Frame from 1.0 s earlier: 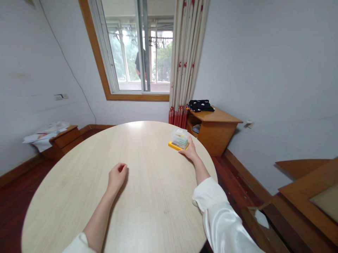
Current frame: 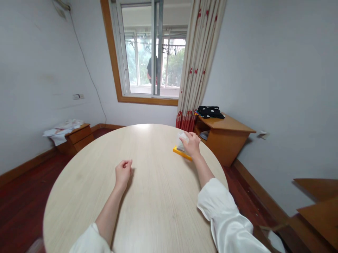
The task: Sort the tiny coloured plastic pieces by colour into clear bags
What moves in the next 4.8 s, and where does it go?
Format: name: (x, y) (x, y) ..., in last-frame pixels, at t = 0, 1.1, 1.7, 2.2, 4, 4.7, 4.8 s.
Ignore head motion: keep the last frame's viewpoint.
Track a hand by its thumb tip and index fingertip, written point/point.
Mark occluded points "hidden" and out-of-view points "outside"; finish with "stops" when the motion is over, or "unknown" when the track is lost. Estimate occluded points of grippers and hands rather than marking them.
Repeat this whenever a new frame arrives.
small clear plastic box: (183, 137) (141, 166) (148, 161) (147, 159) hidden (125, 162) (125, 162)
clear box for pale yellow pieces: (182, 143) (182, 143) (182, 143) (182, 143) (185, 145) (149, 163) (148, 163)
left hand: (133, 159)/(131, 164) (137, 161)/(143, 160) (144, 163)/(145, 159) (142, 162)/(141, 157) unknown
right hand: (180, 137)/(182, 132) (144, 165)/(140, 161) (155, 158)/(150, 156) (155, 158)/(152, 151) (186, 146)/(190, 145) (151, 164)/(155, 158) (149, 165)/(152, 160)

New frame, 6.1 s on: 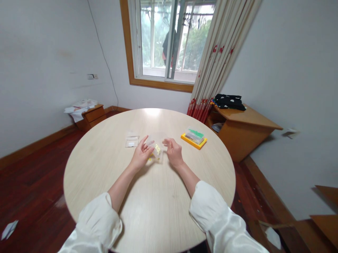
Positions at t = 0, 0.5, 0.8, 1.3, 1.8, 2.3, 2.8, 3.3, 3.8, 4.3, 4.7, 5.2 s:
clear box for pale yellow pieces: (157, 149) (156, 149) (155, 148) (156, 145) (145, 138) (152, 142) (160, 141) (154, 144) (144, 142) stops
clear box for green pieces: (195, 134) (195, 134) (195, 134) (195, 134) (195, 134) (195, 134) (195, 134) (195, 134) (194, 134) (182, 136) (156, 147) (155, 149)
left hand: (153, 147)/(149, 136) (148, 147)/(147, 142) (147, 149)/(146, 143) (147, 149)/(147, 143) (143, 144)/(137, 143) (148, 146)/(143, 146) (133, 150)/(137, 142) (143, 151)/(145, 145) (140, 149)/(141, 146) (137, 146)/(137, 143) (151, 146)/(153, 143) (152, 149)/(151, 144)
right hand: (168, 140)/(163, 142) (173, 139)/(167, 141) (173, 139)/(167, 143) (174, 140)/(168, 142) (167, 142)/(166, 138) (158, 148)/(157, 149) (166, 146)/(164, 146) (174, 140)/(172, 134) (191, 137)/(197, 134) (176, 138)/(181, 132) (154, 150)/(154, 144) (156, 149)/(155, 148)

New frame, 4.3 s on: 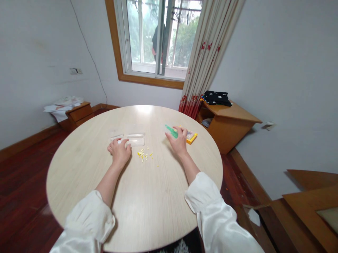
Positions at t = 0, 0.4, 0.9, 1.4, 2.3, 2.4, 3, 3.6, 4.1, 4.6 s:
clear box for green pieces: (172, 131) (146, 143) (146, 145) (148, 147) (149, 142) (150, 142) (140, 136) (148, 137) (153, 139) (152, 137)
left hand: (129, 144)/(129, 140) (142, 143)/(144, 140) (144, 146)/(143, 141) (142, 143)/(143, 137) (140, 148)/(140, 141) (139, 149)/(140, 142) (140, 144)/(135, 142) (137, 142)/(136, 142) (127, 149)/(131, 148) (129, 149)/(132, 145)
right hand: (167, 134)/(172, 128) (145, 147)/(146, 141) (147, 146)/(146, 145) (159, 136)/(156, 135) (161, 142)/(158, 142) (161, 143)/(158, 142) (162, 137)/(165, 134) (156, 141)/(155, 142) (162, 142)/(160, 141) (181, 136)/(189, 128)

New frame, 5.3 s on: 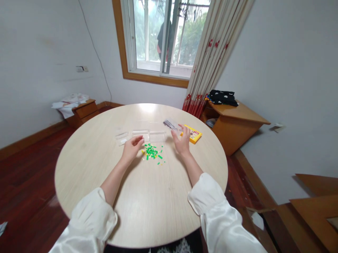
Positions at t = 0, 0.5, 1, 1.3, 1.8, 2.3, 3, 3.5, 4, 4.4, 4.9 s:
clear box for brown pieces: (173, 126) (148, 141) (148, 143) (150, 142) (152, 141) (154, 140) (153, 138) (144, 134) (147, 136) (175, 127) (170, 135)
left hand: (144, 140)/(143, 137) (150, 143)/(148, 138) (153, 146)/(148, 141) (152, 144)/(150, 137) (146, 142)/(144, 136) (144, 146)/(142, 138) (143, 144)/(142, 136) (140, 141)/(134, 136) (146, 142)/(142, 142) (134, 139)/(133, 137) (134, 144)/(133, 139)
right hand: (173, 131)/(178, 125) (152, 144)/(151, 137) (156, 141)/(152, 140) (161, 138)/(156, 137) (167, 136)/(162, 135) (169, 135)/(164, 137) (170, 135)/(165, 136) (167, 135)/(168, 128) (151, 144)/(150, 145) (181, 132)/(178, 133) (178, 140)/(176, 140)

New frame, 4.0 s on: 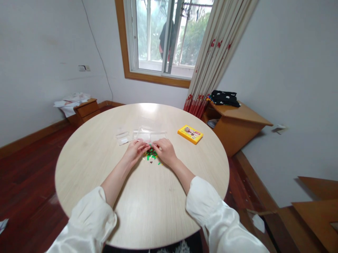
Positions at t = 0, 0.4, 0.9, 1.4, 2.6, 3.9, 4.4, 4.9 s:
small clear plastic box: (123, 137) (123, 137) (123, 137) (115, 137) (112, 136) stops
clear box for brown pieces: (148, 136) (176, 128) (171, 135) (168, 135) stops
yellow plastic case: (190, 134) (190, 134) (190, 134) (189, 133) (177, 123) (156, 129) (157, 133) (159, 133)
left hand: (147, 142)/(142, 142) (134, 139)/(134, 137) (135, 144)/(134, 139) (133, 144)/(131, 138) (142, 138)/(142, 136) (144, 143)/(141, 135) (142, 144)/(142, 138) (142, 141)/(141, 137)
right hand: (152, 145)/(151, 145) (181, 133)/(179, 134) (179, 140)/(177, 141) (187, 139)/(189, 131) (175, 133)/(185, 125) (180, 128)/(170, 128) (185, 129)/(174, 132) (186, 129)/(176, 132)

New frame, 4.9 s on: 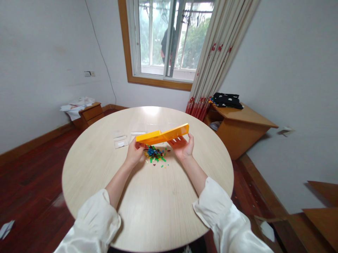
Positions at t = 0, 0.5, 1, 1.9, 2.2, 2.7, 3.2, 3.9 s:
yellow plastic case: (163, 136) (164, 129) (175, 130) (193, 140) stops
left hand: (146, 143)/(145, 140) (150, 144)/(147, 139) (158, 149)/(156, 147) (129, 138)/(130, 138) (128, 142)/(127, 137) (130, 146)/(130, 141) (129, 145)/(129, 142) (130, 143)/(130, 142)
right hand: (189, 132)/(179, 134) (175, 132)/(174, 135) (185, 131)/(180, 134) (205, 139)/(202, 139) (197, 138)/(200, 133) (176, 144)/(175, 139) (174, 142)/(176, 142) (174, 142)/(176, 143)

